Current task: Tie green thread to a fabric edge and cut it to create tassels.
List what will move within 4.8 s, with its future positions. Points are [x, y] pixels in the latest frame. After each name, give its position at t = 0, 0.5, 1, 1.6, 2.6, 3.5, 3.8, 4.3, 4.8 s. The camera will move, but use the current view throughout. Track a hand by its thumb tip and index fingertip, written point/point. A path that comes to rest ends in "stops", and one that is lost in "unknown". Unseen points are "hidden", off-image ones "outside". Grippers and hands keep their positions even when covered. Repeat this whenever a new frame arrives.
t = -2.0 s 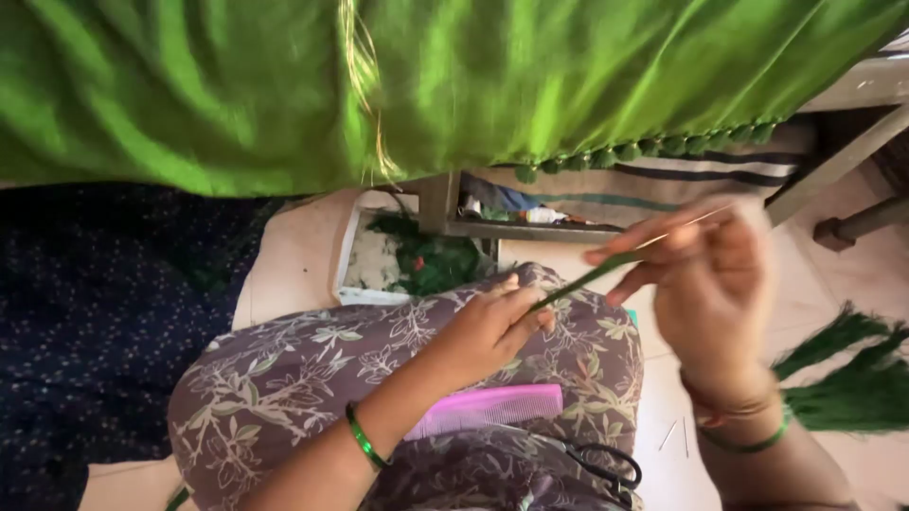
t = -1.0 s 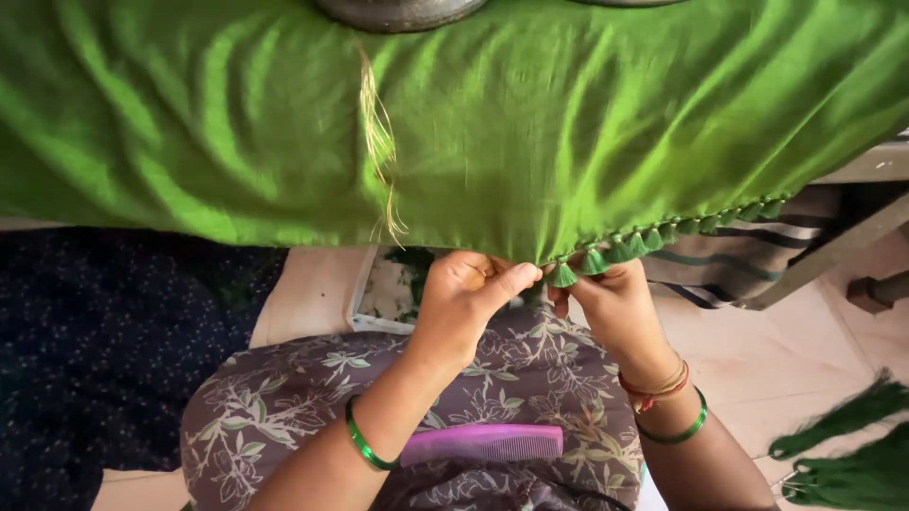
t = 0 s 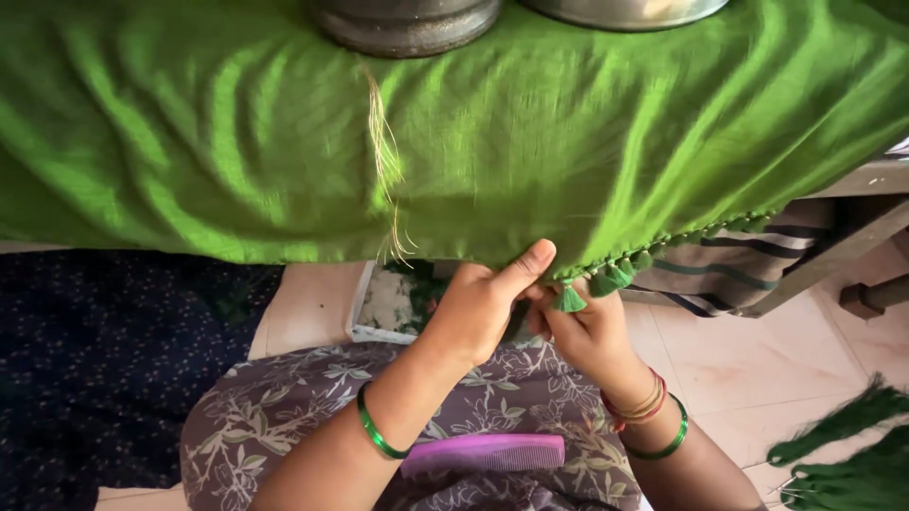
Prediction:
green thread bundle: [520, 321] [526, 329] [526, 317] [520, 316] [542, 300] [541, 301] [530, 297] [630, 235] [611, 281]
sewing needle: hidden hidden hidden hidden [573, 262] [581, 260] [579, 248] [778, 190] [801, 249]
left hand: [547, 249]/[561, 268] [546, 251]/[554, 247] [534, 271]/[548, 296] [539, 269]/[550, 286] [537, 273]/[556, 283] [538, 259]/[559, 275] [535, 262]/[551, 270] [522, 260]/[528, 285] [520, 291]/[512, 283]
right hand: [539, 293]/[529, 293] [554, 303]/[527, 296] [563, 290]/[582, 271] [557, 273]/[562, 261] [600, 239]/[600, 245] [611, 241]/[613, 241] [601, 225]/[615, 229] [882, 203]/[836, 210] [851, 256]/[812, 255]

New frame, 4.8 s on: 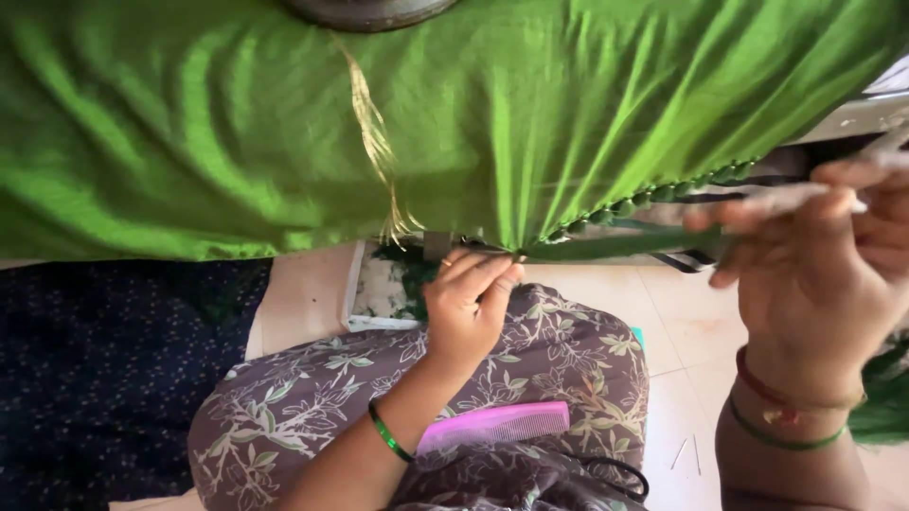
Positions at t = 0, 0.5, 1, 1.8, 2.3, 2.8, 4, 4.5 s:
green thread bundle: [611, 247] [521, 269] [535, 282] [515, 271] [514, 276] [517, 245] [510, 264] [517, 262]
pink comb: [494, 424] [494, 424] [494, 424] [493, 425] [606, 303] [619, 250] [585, 272] [472, 422]
left hand: [519, 266]/[510, 259] [518, 263]/[533, 259] [502, 248]/[502, 235] [524, 236]/[535, 247] [521, 240]/[523, 257] [518, 240]/[504, 260] [521, 238]/[507, 256] [522, 251]/[533, 267]
right hand: [845, 198]/[806, 201] [583, 298]/[543, 303] [541, 257]/[527, 274] [501, 436]/[488, 416] [593, 301]/[556, 293] [577, 270]/[551, 261] [586, 277]/[540, 258] [509, 434]/[497, 405]

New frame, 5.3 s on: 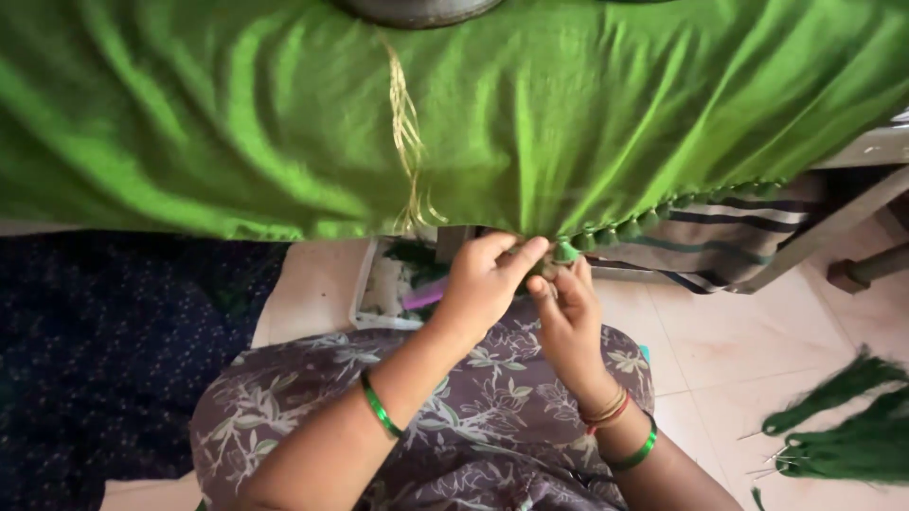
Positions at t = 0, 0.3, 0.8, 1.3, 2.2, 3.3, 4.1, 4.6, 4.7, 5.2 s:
green thread bundle: [544, 267] [511, 307] [560, 271] [564, 260] [551, 297] [553, 269] [535, 288] [529, 275] [527, 273] [545, 255]
pink comb: [429, 294] [425, 287] [456, 267] [460, 301] [473, 419] stops
gold thread strand: hidden hidden hidden hidden hidden hidden [429, 158] [419, 137] [429, 129] [467, 197]
left hand: [546, 254]/[547, 264] [525, 268]/[512, 257] [427, 279]/[428, 271] [406, 259]/[408, 247] [515, 262]/[523, 246] [558, 241]/[562, 248] [537, 240]/[531, 246] [541, 228]/[534, 195] [543, 230]/[542, 203] [545, 233]/[554, 237]
right hand: [538, 276]/[534, 270] [542, 230]/[530, 230] [569, 256]/[553, 276] [572, 258]/[558, 268] [557, 271]/[539, 283] [562, 266]/[543, 277] [449, 159]/[453, 140] [437, 148]/[438, 138] [448, 146]/[453, 139] [567, 293]/[567, 289]

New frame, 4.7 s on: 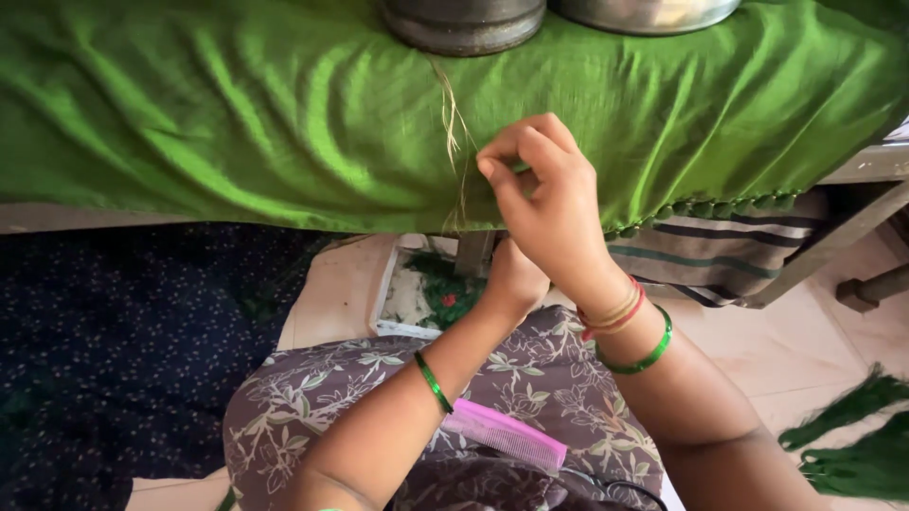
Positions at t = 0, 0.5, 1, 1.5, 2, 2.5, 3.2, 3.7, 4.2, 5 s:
green thread bundle: [551, 284] [569, 267] [561, 271] [559, 292] [552, 291] [543, 285] [550, 240] [531, 246] [549, 294] [535, 267]
gold thread strand: [472, 148] [495, 210] [637, 242] [585, 270] [570, 262] [564, 264] [544, 229] [531, 228] [552, 258] [548, 240]
left hand: [567, 244]/[565, 218] [569, 246]/[578, 250] [554, 239]/[566, 242] [560, 243]/[572, 250] [565, 245]/[569, 256] [561, 245]/[564, 252] [545, 256]/[534, 261] [530, 245]/[531, 239] [544, 264]/[548, 261] [555, 258]/[548, 247]
right hand: [488, 163]/[494, 157] [591, 303]/[591, 300] [736, 278]/[732, 274] [608, 337]/[599, 283] [548, 317]/[569, 262] [565, 297]/[577, 263] [556, 219]/[554, 211] [544, 215]/[536, 206] [559, 277]/[562, 256] [558, 241]/[555, 231]

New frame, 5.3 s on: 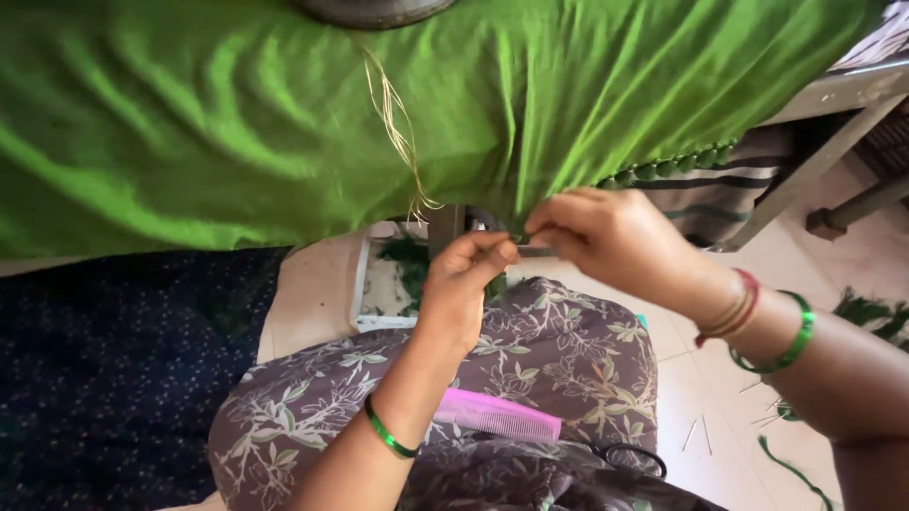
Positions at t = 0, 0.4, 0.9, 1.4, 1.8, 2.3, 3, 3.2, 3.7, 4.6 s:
green thread bundle: [498, 278] [500, 276] [513, 258] [529, 254] [528, 272] [523, 265] [527, 263] [541, 275] [538, 266] [541, 273]
gold thread strand: [520, 241] [517, 239] [531, 231] [532, 243] [528, 240] [524, 237] [532, 234] [530, 245] [539, 243] [549, 241]
left hand: [508, 248]/[510, 240] [515, 253]/[510, 243] [517, 244]/[512, 239] [534, 257]/[517, 251] [528, 252]/[516, 251] [519, 248]/[511, 245] [523, 258]/[522, 254] [523, 247]/[521, 246] [529, 258]/[530, 258] [531, 255]/[556, 219]
right hand: [547, 241]/[534, 226] [570, 245]/[530, 236] [539, 205]/[534, 177] [546, 239]/[539, 240] [542, 241]/[538, 246] [537, 243]/[536, 243] [560, 225]/[551, 212] [540, 243]/[532, 199] [558, 252]/[554, 236] [557, 254]/[557, 247]

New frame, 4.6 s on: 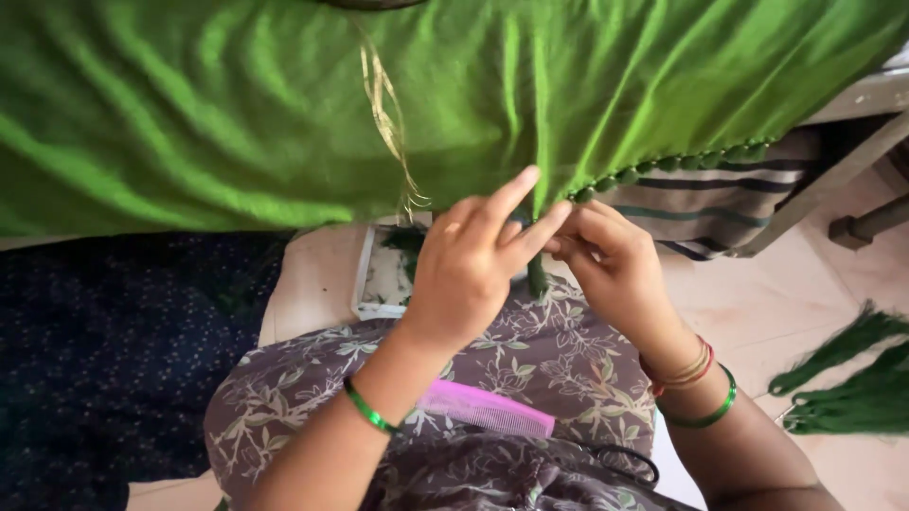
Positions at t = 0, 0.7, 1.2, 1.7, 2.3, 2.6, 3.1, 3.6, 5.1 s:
green thread bundle: [537, 270] [537, 270] [537, 270] [537, 270] [537, 270] [537, 270] [530, 230] [526, 225] [521, 209]
gold thread strand: [543, 231] [518, 228] [550, 233] [521, 219] [540, 236] [545, 231] [534, 242] [521, 206] [521, 201]
left hand: [522, 246]/[548, 209] [501, 216]/[497, 221] [540, 237]/[538, 233] [514, 229]/[513, 230] [535, 245]/[531, 242] [516, 219]/[505, 227] [523, 260]/[523, 253] [520, 220]/[519, 218] [510, 214]/[507, 214]
right hand: [551, 245]/[552, 237] [568, 243]/[537, 232] [556, 257]/[554, 244] [536, 222]/[538, 205] [544, 272]/[543, 230] [581, 226]/[588, 226] [543, 262]/[538, 259] [740, 389]/[732, 372] [643, 469]/[645, 455]

